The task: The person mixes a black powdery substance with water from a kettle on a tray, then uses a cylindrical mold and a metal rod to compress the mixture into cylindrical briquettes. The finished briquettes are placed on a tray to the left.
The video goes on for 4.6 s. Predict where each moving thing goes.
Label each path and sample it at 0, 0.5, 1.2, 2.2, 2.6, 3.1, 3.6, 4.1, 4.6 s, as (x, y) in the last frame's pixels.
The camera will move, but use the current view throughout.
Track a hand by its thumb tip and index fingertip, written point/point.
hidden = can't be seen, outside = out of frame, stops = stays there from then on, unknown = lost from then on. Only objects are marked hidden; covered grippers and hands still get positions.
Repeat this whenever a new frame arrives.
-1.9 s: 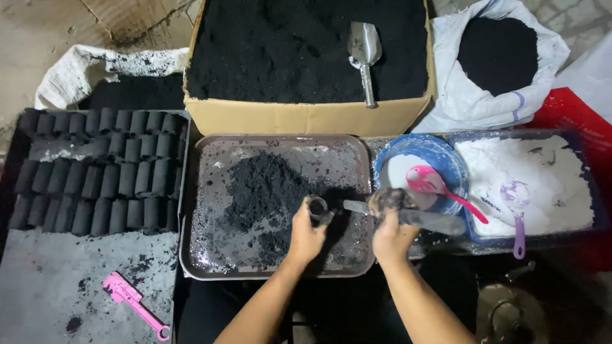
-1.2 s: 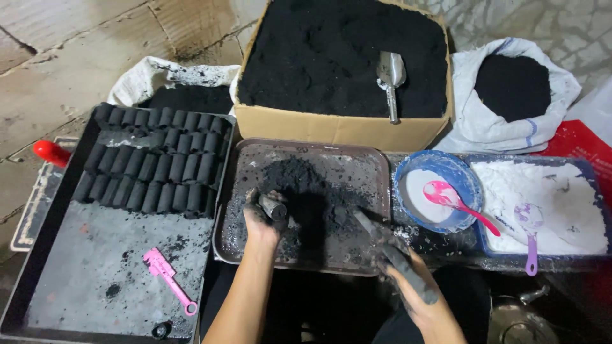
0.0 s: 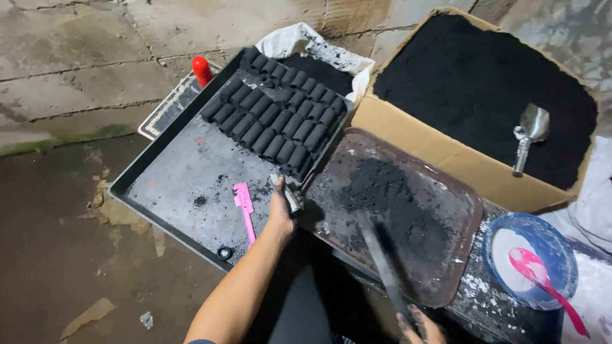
silver metal tube mold: (288, 196) (270, 188) (269, 186) (272, 189) (270, 190) (264, 188) (267, 188) (269, 191) (274, 189)
long dark metal rod: (387, 277) (325, 251) (323, 240) (319, 241) (314, 236) (308, 231) (306, 227) (307, 223) (318, 228)
left hand: (283, 176)/(292, 186) (262, 169)/(269, 179) (264, 168)/(270, 177) (273, 175)/(274, 177) (269, 176)/(273, 181) (263, 173)/(268, 179) (267, 176)/(268, 183) (270, 177)/(269, 183) (283, 175)/(275, 191)
right hand: (399, 322)/(406, 308) (345, 271)/(355, 271) (341, 259)/(352, 255) (336, 263)/(346, 254) (331, 259)/(339, 249) (328, 253)/(334, 240) (321, 240)/(331, 235) (316, 232)/(321, 227) (319, 223)/(313, 229)

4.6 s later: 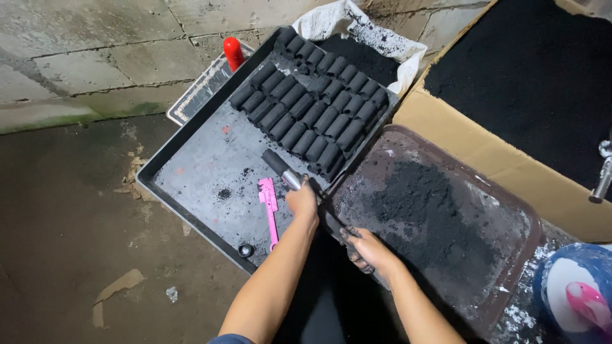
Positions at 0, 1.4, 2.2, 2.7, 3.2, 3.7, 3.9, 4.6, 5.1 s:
silver metal tube mold: (300, 188) (452, 160) (487, 271) (483, 275) stops
long dark metal rod: (344, 236) (498, 284) (509, 276) (500, 277) stops
left hand: (311, 177)/(302, 192) (490, 168)/(472, 173) (505, 287)/(496, 271) (493, 288)/(496, 283) (403, 257)/(388, 225) (312, 228)/(308, 199) (273, 210)/(271, 185) (260, 165)/(273, 155) (259, 167)/(274, 158)
right hand: (347, 236)/(340, 239) (525, 329)/(516, 320) (510, 316)/(523, 306) (494, 314)/(500, 294) (453, 241)/(481, 241) (384, 227)/(391, 203) (319, 211)/(328, 189) (275, 184)/(287, 166) (291, 191)/(298, 177)

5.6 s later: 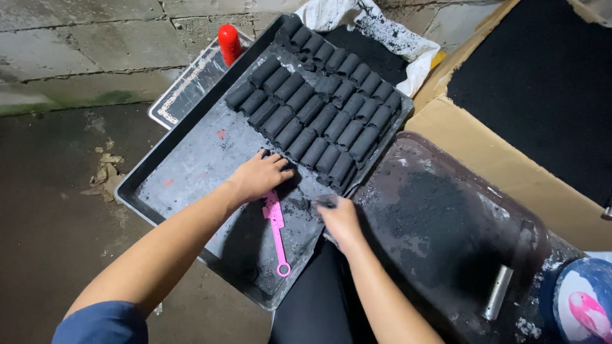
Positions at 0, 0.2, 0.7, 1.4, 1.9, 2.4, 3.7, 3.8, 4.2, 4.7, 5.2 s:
heap of damp black powder mixture: (432, 210) (432, 210) (432, 210) (432, 210) (432, 210) (432, 210) (437, 222) (435, 218) (426, 225) (439, 229) (445, 221)
small black briquette fragment: hidden (308, 202) (312, 206) (463, 235) hidden hidden hidden hidden hidden hidden hidden
left hand: (273, 180)/(290, 174) (274, 180)/(291, 176) (247, 187)/(246, 154) (303, 237)/(309, 205) (299, 232)/(319, 217) (333, 235)/(358, 221) (459, 232)/(457, 183) (479, 221)/(468, 184) (434, 254)/(470, 213) (460, 235)/(488, 205) (477, 259)/(476, 213)
right hand: (316, 203)/(317, 198) (301, 213)/(312, 195) (309, 214)/(310, 211) (463, 242)/(475, 227) (449, 258)/(460, 248) (492, 294)/(484, 279) (497, 245)/(515, 239) (478, 227)/(496, 217) (454, 265)/(468, 223) (497, 245)/(498, 220) (499, 251)/(504, 245)

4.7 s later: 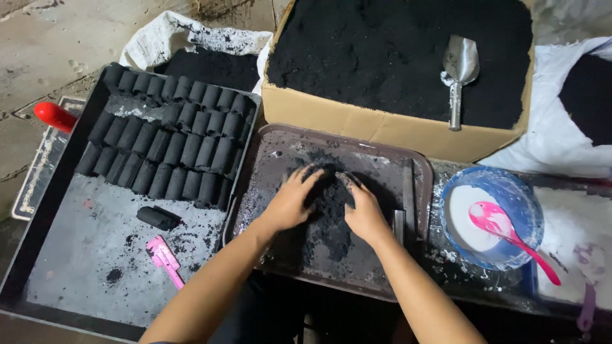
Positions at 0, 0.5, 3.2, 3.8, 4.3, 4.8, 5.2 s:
steel kettle with black handle: hidden hidden outside outside (433, 290) (424, 276) (425, 272)
left hand: (313, 206)/(325, 169) (324, 224)/(312, 182) (332, 283)/(328, 251) (318, 281)/(310, 243) (321, 279)/(319, 249) (321, 275)/(320, 250) (321, 273)/(320, 250)
right hand: (346, 202)/(342, 177) (349, 207)/(356, 198) outside (506, 342)/outside (439, 233)/(448, 220) (419, 213)/(415, 195) (416, 210)/(422, 178)

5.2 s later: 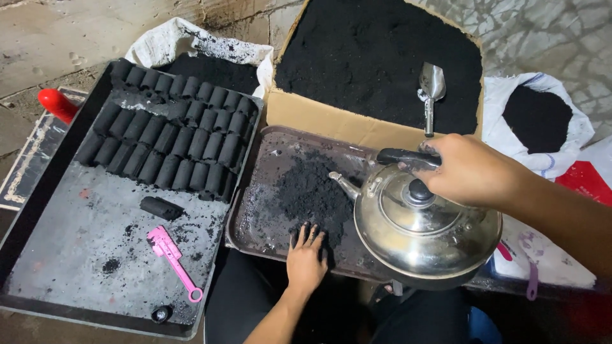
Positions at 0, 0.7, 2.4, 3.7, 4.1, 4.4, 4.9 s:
steel kettle with black handle: (427, 220) (432, 219) outside outside outside (506, 343) (506, 343)
left hand: (323, 253)/(323, 233) (324, 253)/(323, 233) (328, 255)/(332, 231) (332, 256)/(335, 234) (335, 255)/(336, 233) (333, 257)/(337, 233) (311, 216)/(309, 168)
right hand: (421, 172)/(422, 153) (420, 175)/(422, 154) outside outside outside outside (356, 214)/(371, 193)

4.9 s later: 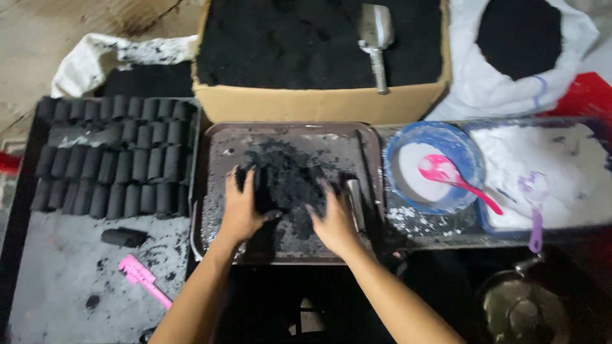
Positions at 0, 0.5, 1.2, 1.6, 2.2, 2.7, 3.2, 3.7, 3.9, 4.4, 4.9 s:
heap of damp black powder mixture: (286, 183) (280, 185) (274, 187) (280, 184) (281, 187) (281, 188) (280, 193) (288, 186) (289, 186) (285, 189) (278, 181)
left hand: (270, 218)/(252, 168) (264, 193)/(267, 168) (255, 220)/(257, 178) (266, 198)/(261, 167) (260, 212)/(263, 173) (252, 190)/(257, 164) (262, 227)/(259, 176) (258, 178)/(260, 163) (260, 186)/(262, 168) (251, 196)/(257, 165) (260, 216)/(245, 183)
right hand: (310, 209)/(322, 182) (288, 187)/(275, 171) (272, 199)/(266, 183) (273, 189)/(277, 166) (286, 200)/(275, 176) (284, 170)/(271, 157) (294, 206)/(281, 186) (301, 173)/(292, 160) (300, 179)/(289, 166) (299, 189)/(289, 174) (291, 207)/(288, 183)

